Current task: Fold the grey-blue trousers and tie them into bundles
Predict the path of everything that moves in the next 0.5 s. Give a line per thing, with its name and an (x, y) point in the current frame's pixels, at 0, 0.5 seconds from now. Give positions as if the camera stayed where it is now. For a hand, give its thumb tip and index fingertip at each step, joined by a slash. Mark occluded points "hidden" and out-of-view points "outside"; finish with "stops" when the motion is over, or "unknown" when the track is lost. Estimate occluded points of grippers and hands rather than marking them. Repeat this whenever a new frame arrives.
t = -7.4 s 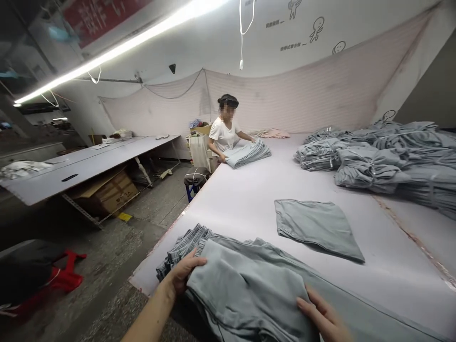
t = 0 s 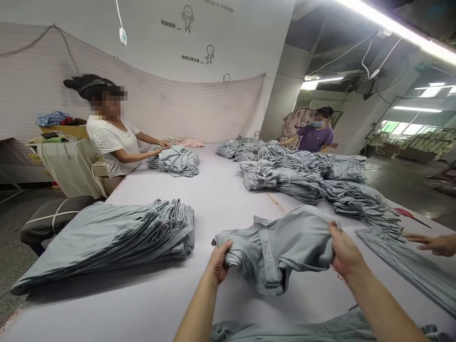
grey-blue trousers: (276, 247) outside
right hand: (327, 223)/(319, 220) (409, 326)/(376, 310)

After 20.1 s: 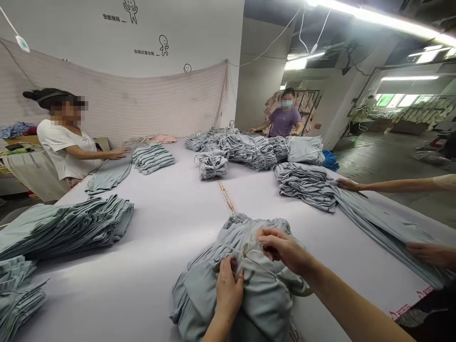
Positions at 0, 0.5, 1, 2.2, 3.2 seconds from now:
white tie strip: (244, 255) (244, 255) (246, 264) (244, 258) (240, 256)
left hand: (240, 270)/(235, 257) (245, 265)/(245, 274) (244, 270)/(243, 282) (240, 256)/(238, 260) (236, 269)/(238, 264)
right hand: (255, 237)/(259, 244) (252, 252)/(250, 259) (268, 239)/(258, 222) (251, 266)/(253, 270) (240, 245)/(243, 253)

